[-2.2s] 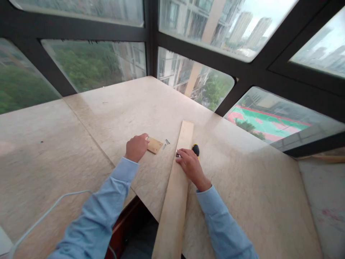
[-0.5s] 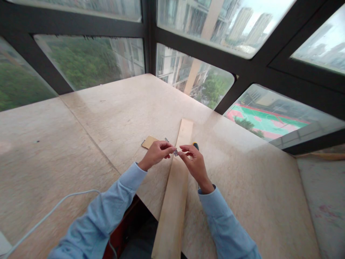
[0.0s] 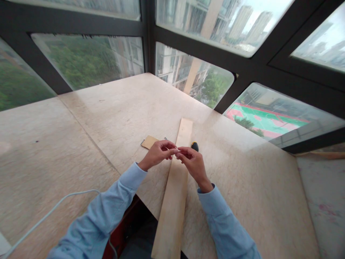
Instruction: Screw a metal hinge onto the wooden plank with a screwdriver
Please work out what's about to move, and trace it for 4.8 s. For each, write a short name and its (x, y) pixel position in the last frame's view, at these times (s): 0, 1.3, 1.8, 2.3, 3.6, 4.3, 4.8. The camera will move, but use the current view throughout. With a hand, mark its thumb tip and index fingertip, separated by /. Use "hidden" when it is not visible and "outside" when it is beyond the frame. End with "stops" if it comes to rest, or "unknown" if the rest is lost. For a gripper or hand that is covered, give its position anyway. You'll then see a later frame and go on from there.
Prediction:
long wooden plank: (176, 186) (175, 183) (174, 177) (158, 158) (164, 156) stops
yellow and black screwdriver: (195, 147) (195, 147) (195, 147) (195, 147) (168, 143) (155, 144) (154, 145)
small metal hinge: (177, 151) (156, 152) (156, 152) (156, 152) hidden hidden hidden
left hand: (180, 151)/(176, 149) (174, 182)/(171, 174) (180, 258)/(177, 225) outside/(179, 247) (164, 150)/(167, 147) (152, 148)/(152, 144) (170, 169)/(183, 163)
right hand: (176, 153)/(176, 150) (185, 190)/(180, 160) (180, 188)/(178, 164) (158, 171)/(165, 154) (200, 165)/(195, 161) (206, 178)/(203, 174) (221, 197)/(220, 189)

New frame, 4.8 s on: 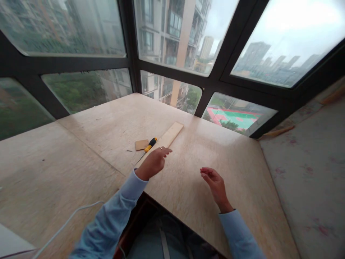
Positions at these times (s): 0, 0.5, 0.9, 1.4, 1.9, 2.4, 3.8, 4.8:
long wooden plank: (161, 147) (161, 147) (161, 147) (161, 147) (161, 147) (161, 147) (156, 153) (159, 156)
left hand: (162, 159)/(171, 154) (215, 201)/(212, 200) (213, 184)/(212, 186) (212, 183)/(210, 184) (211, 183)/(210, 184) (210, 185)/(209, 186) (142, 180)/(123, 166) (147, 189)/(130, 174)
right hand: (203, 173)/(203, 169) (253, 189)/(248, 185) (259, 189)/(255, 185) (262, 191)/(259, 190) (259, 193)/(258, 191) (261, 194)/(259, 193) (258, 196)/(257, 192) (258, 194)/(257, 191)

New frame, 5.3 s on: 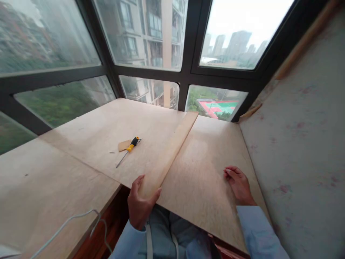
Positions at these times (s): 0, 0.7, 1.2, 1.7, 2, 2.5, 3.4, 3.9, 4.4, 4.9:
long wooden plank: (171, 150) (215, 167) (230, 176) stops
left hand: (158, 187)/(144, 176) (204, 204)/(188, 184) (228, 213)/(216, 197) (228, 209)/(224, 206) (228, 211)/(223, 208) (229, 212)/(223, 208) (229, 220)/(227, 226) (195, 199)/(201, 194) (148, 174)/(151, 172) (124, 158)/(123, 153)
right hand: (227, 170)/(228, 169) (224, 169)/(221, 165) (238, 170)/(234, 167) (236, 170)/(233, 169) (235, 170)/(231, 169) (236, 170)/(232, 167) (221, 197)/(237, 180) (229, 194)/(229, 192) (193, 191)/(193, 197) (169, 184)/(171, 188)

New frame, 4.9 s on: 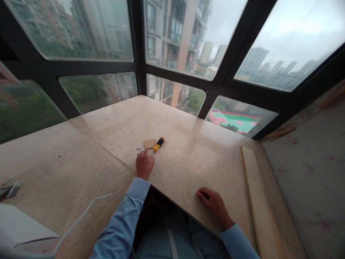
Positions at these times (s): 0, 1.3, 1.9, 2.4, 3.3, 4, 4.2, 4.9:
yellow and black screwdriver: (156, 147) (162, 144) (182, 154) (260, 201) (275, 204) (279, 209) stops
left hand: (152, 157)/(150, 151) (159, 149)/(160, 148) (183, 160)/(184, 160) (256, 213)/(253, 203) (238, 208)/(238, 205) (236, 213)/(239, 211) (227, 209)/(230, 207) (160, 147)/(160, 139)
right hand: (198, 192)/(198, 196) (199, 188)/(198, 190) (203, 187)/(201, 190) (265, 206)/(256, 201) (270, 200)/(270, 200) (278, 216)/(277, 211) (279, 226)/(281, 219) (250, 213)/(243, 204)

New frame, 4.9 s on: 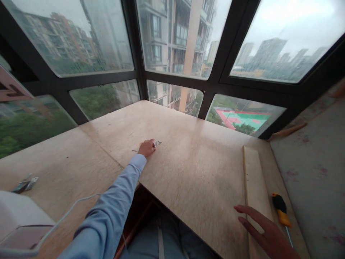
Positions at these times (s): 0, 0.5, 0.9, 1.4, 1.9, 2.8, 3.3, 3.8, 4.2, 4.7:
small metal hinge: (154, 145) (156, 146) (184, 147) (214, 157) (230, 166) (233, 170) stops
left hand: (154, 148)/(155, 141) (158, 148)/(158, 140) (187, 148)/(182, 139) (212, 153)/(215, 153) (227, 162)/(229, 162) (232, 166)/(234, 168) (232, 168)/(230, 167) (230, 168)/(227, 164) (232, 170)/(229, 163) (233, 172)/(231, 164)
right hand: (240, 219)/(235, 210) (225, 200)/(220, 195) (228, 188)/(223, 185) (228, 172)/(225, 170) (231, 171)/(232, 165) (233, 172)/(229, 169) (235, 172)/(230, 169) (234, 172)/(232, 167) (233, 172)/(235, 165) (233, 174)/(236, 164)

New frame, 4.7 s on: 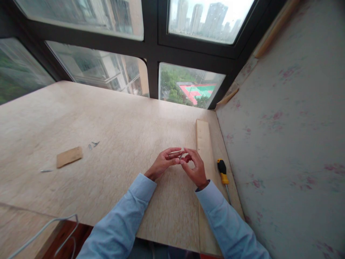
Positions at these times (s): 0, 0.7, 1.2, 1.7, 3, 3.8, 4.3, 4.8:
small metal hinge: (181, 155) (182, 155) (180, 157) (180, 157) (177, 158) (183, 160) (200, 154) (202, 157)
left hand: (180, 161)/(181, 150) (180, 161)/(180, 150) (180, 160)/(179, 150) (179, 160)/(179, 150) (176, 158)/(176, 149) (179, 160)/(180, 155) (184, 164)/(183, 159) (217, 213)/(218, 200)
right hand: (182, 160)/(183, 149) (182, 162)/(183, 149) (181, 164)/(181, 149) (181, 165)/(179, 150) (178, 165)/(177, 154) (184, 168)/(184, 154) (198, 158)/(198, 150) (201, 159)/(201, 153)

